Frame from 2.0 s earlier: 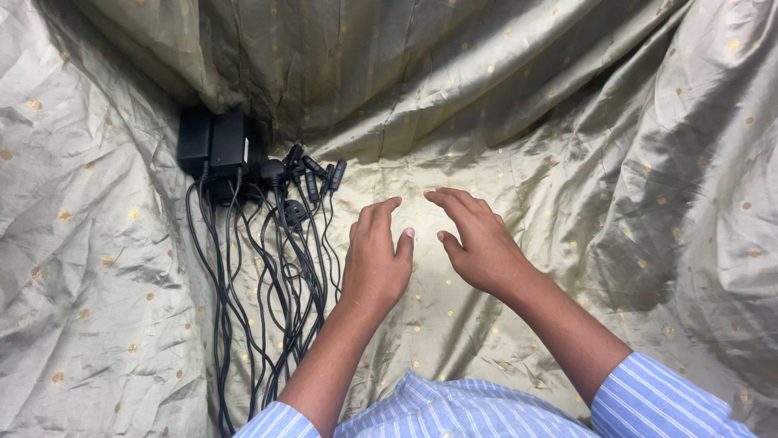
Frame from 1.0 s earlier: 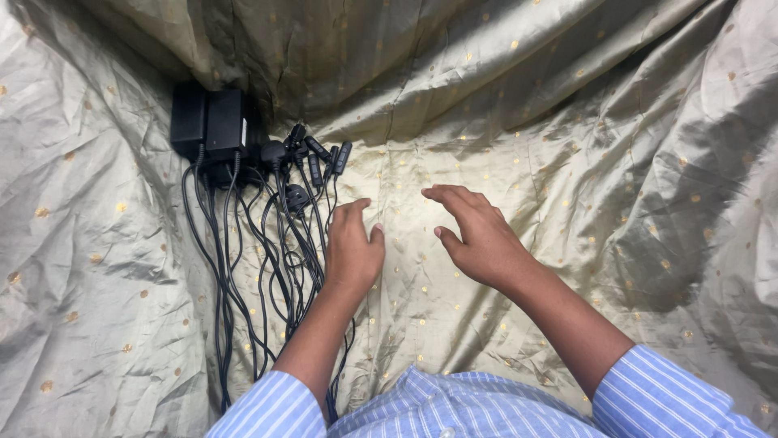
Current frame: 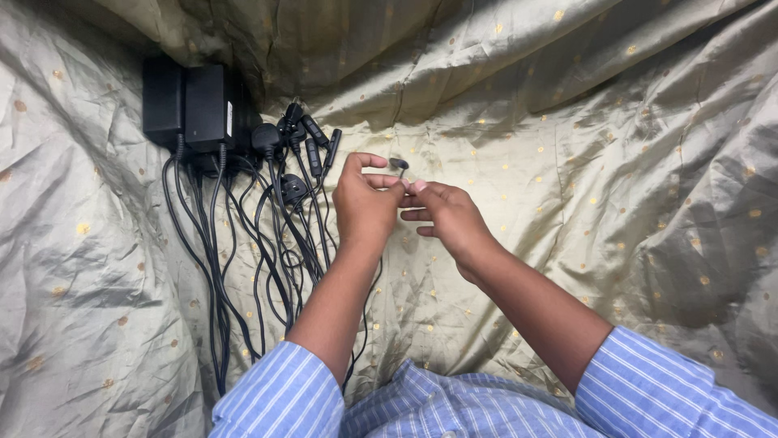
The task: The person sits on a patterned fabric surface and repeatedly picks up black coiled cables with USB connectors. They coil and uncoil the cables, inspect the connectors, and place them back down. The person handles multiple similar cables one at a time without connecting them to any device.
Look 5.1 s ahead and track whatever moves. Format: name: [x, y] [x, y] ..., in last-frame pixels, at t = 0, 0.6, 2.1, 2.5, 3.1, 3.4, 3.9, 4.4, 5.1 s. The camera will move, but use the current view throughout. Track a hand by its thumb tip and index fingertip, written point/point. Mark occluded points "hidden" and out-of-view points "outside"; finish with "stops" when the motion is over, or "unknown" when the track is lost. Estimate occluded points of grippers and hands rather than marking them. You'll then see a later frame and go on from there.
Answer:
thin black USB cable with stick-shaped end: [399, 167] [430, 163] [451, 207] [444, 185] [393, 111] [436, 170] [445, 208] [476, 205] [456, 219]
left hand: [401, 185]/[383, 165] [406, 177]/[411, 105] [461, 168]/[474, 188] [444, 143]/[466, 146] [392, 55]/[412, 49] [440, 132]/[451, 144] [448, 185]/[458, 197] [468, 191]/[477, 197] [456, 198]/[465, 197]
right hand: [417, 184]/[400, 195] [436, 155]/[436, 191] [481, 54]/[465, 71] [519, 93]/[470, 112] [461, 152]/[450, 188] outside/[542, 42] [473, 153]/[469, 155] [470, 185]/[459, 183] [452, 179]/[445, 192]

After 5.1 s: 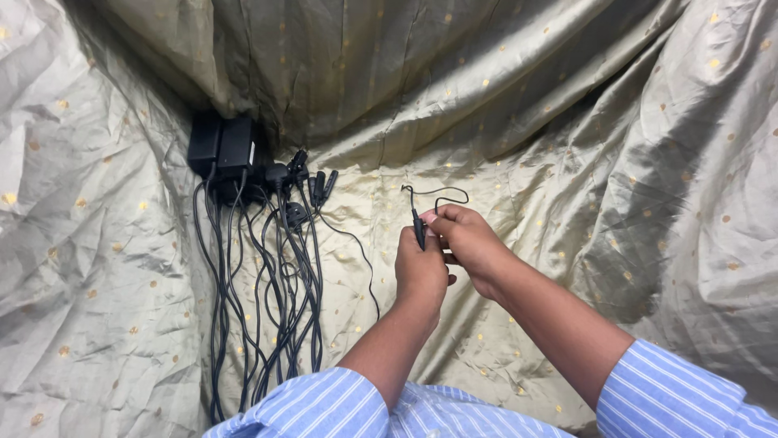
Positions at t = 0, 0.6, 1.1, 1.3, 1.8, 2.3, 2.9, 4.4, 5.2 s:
thin black USB cable with stick-shaped end: [419, 231] [415, 226] [412, 254] [414, 251] [413, 239] [397, 234] [405, 249] [398, 220] [405, 167]
left hand: [430, 231]/[438, 232] [430, 225]/[427, 234] [424, 256]/[421, 263] [423, 255]/[418, 257] [411, 247]/[420, 230] [392, 243]/[394, 227] [422, 241]/[413, 248] [396, 217]/[390, 213] [396, 160]/[390, 162]
right hand: [427, 217]/[423, 228] [484, 178]/[474, 176] [499, 173]/[502, 172] [458, 231]/[453, 194] [438, 230]/[432, 247] [408, 278]/[414, 276] [423, 225]/[423, 231] [410, 239]/[408, 242] [409, 199]/[417, 202]

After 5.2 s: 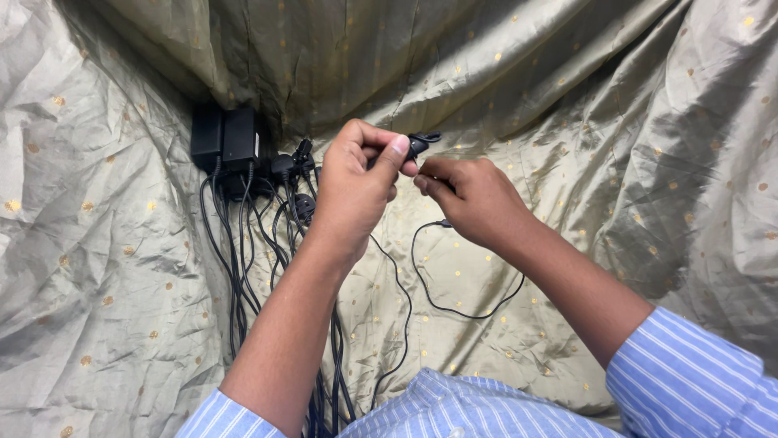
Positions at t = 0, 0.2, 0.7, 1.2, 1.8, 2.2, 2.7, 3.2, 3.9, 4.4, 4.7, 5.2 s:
thin black USB cable with stick-shaped end: [413, 146] [392, 148] [429, 188] [401, 160] [433, 196] [418, 198] [446, 236] [442, 210] [452, 246] [457, 219] [430, 214] [432, 239]
left hand: [404, 139]/[398, 142] [387, 137]/[378, 145] [419, 183]/[413, 188] [393, 151]/[383, 155] [421, 186]/[419, 188] [405, 192]/[399, 188] [432, 227]/[428, 225] [428, 209]/[426, 204] [436, 242]/[427, 241] [445, 216]/[442, 215] [424, 216]/[415, 210] [428, 231]/[419, 233]
right hand: [419, 181]/[429, 183] [415, 197]/[429, 204] [430, 154]/[442, 153] [410, 206]/[423, 218] [432, 167]/[437, 172] [420, 220]/[422, 229] [437, 212]/[442, 212] [444, 213]/[439, 223] [442, 228]/[450, 231] [448, 236]/[447, 243] [436, 237]/[436, 252] [437, 235]/[441, 242]

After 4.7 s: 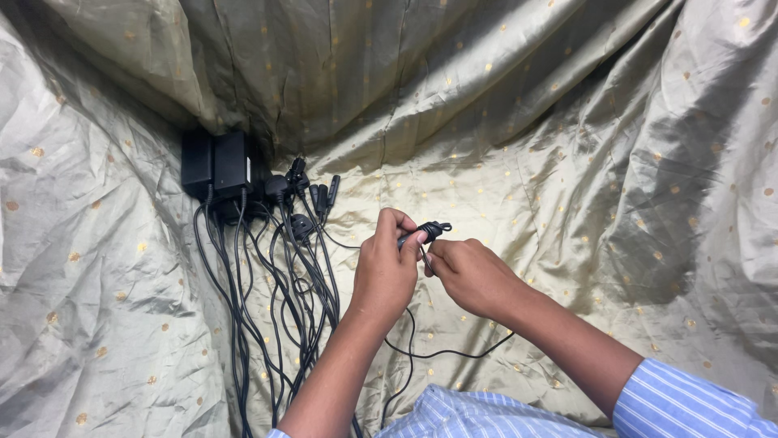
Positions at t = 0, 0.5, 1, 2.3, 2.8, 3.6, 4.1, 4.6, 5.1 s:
thin black USB cable with stick-shaped end: [424, 232] [428, 260] [449, 257] [463, 261] [422, 243] [458, 263] [417, 224] [446, 262] [442, 230]
left hand: [418, 236]/[408, 230] [424, 252]/[414, 254] [429, 250]/[426, 255] [442, 265]/[431, 257] [414, 251]/[400, 242] [439, 259]/[436, 262] [402, 227]/[392, 234] [427, 246]/[415, 260] [412, 234]/[404, 236]
right hand: [432, 256]/[433, 270] [432, 256]/[438, 262] [435, 231]/[437, 253] [446, 250]/[444, 262] [422, 272]/[435, 291] [443, 239]/[447, 254] [414, 257]/[426, 275] [436, 250]/[451, 253] [431, 229]/[434, 252]

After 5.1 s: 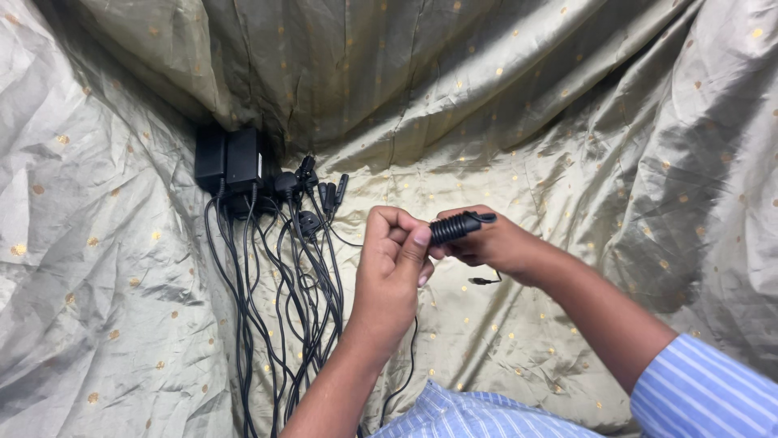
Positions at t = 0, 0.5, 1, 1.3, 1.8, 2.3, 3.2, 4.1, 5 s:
thin black USB cable with stick-shaped end: [451, 227] [401, 203] [458, 201] [438, 179] [426, 189] [443, 176] [443, 181] [421, 188] [431, 198]
left hand: [422, 229]/[414, 231] [390, 199]/[375, 196] [440, 204]/[434, 195] [412, 184]/[410, 176] [413, 186]/[407, 182] [423, 178]/[424, 171] [437, 179]/[447, 155] [404, 169]/[422, 164] [428, 178]/[444, 161]
right hand: [440, 228]/[442, 250] [427, 241]/[446, 254] [439, 172]/[446, 185] [435, 190]/[435, 207] [449, 184]/[460, 190] [462, 185]/[451, 197] [459, 190]/[444, 172] [471, 173]/[470, 196] [468, 189]/[471, 206]

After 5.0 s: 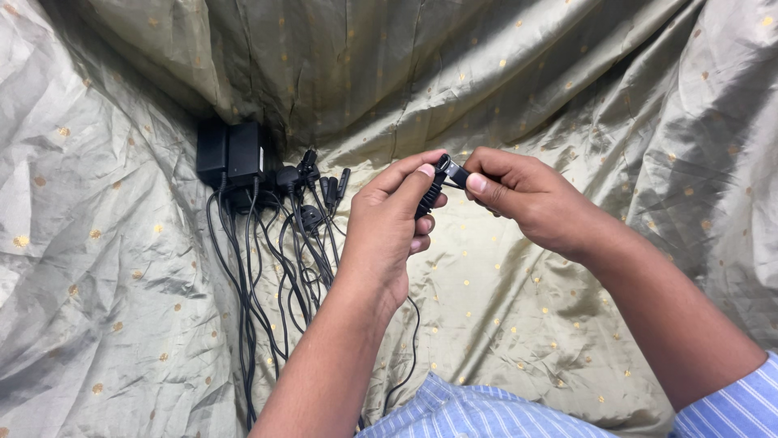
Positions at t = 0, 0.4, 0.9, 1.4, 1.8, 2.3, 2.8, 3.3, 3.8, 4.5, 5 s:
thin black USB cable with stick-shaped end: [432, 191] [438, 180] [438, 198] [430, 234] [441, 248] [436, 244] [400, 230] [392, 226] [411, 223] [405, 180] [411, 169]
left hand: [429, 170]/[444, 154] [437, 167]/[449, 148] [440, 174]/[454, 168] [438, 207]/[457, 202] [453, 225]/[464, 224] [452, 242]/[449, 233] [414, 225]/[409, 218] [410, 218]/[404, 205] [427, 215]/[427, 209] [417, 178]/[412, 161] [429, 164]/[427, 139]
right hand: [468, 181]/[471, 199] [467, 184]/[473, 209] [450, 187]/[450, 203] [445, 214]/[458, 203] [445, 218]/[439, 208] [450, 205]/[450, 198] [432, 215]/[431, 203] [430, 232]/[429, 223] [447, 197]/[438, 191] [446, 188]/[430, 168] [466, 175]/[446, 162]

